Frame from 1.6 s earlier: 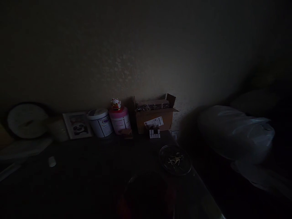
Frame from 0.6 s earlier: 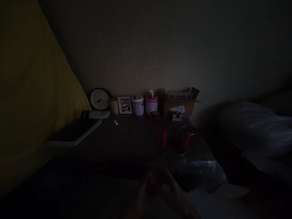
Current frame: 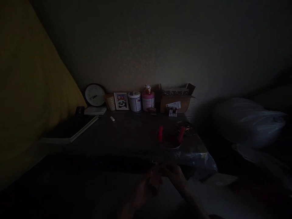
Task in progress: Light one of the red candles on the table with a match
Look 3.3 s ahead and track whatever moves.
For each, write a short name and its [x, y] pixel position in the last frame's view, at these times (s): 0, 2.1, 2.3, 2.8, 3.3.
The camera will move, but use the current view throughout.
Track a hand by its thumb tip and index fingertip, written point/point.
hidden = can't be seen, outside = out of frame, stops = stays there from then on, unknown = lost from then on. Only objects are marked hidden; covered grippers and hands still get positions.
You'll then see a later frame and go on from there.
small matchbox: [155, 180] [154, 186] stops
right hand: [161, 165]/[160, 169] [160, 180]/[155, 176] stops

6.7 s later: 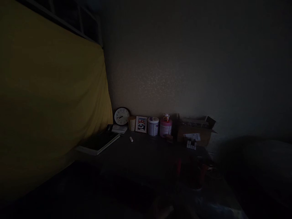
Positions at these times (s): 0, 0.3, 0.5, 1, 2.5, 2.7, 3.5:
small matchbox: hidden [172, 208] [175, 204] [181, 208] [156, 203] [148, 204] [150, 206]
wooden matchstick: hidden hidden hidden hidden [211, 200] [212, 197] [212, 189]

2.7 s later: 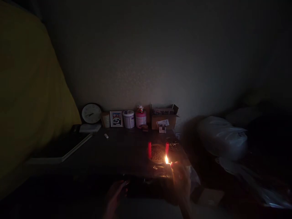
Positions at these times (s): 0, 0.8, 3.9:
wooden matchstick: [170, 162] [171, 156] [171, 143]
left hand: [122, 184]/[123, 182] [119, 194]/[121, 186] unknown

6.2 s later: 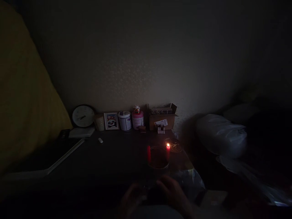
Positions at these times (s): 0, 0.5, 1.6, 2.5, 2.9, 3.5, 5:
left hand: [142, 194]/[142, 188] [147, 199]/[147, 192] [138, 191]/[142, 193] [138, 191]/[141, 195] [139, 190]/[144, 191] [140, 189]/[144, 188] unknown
right hand: [158, 183]/[158, 188] [148, 201]/[147, 197] [145, 203]/[144, 195] [145, 202]/[142, 200] [146, 202]/[143, 197] [146, 202]/[143, 188] [145, 204]/[142, 189]

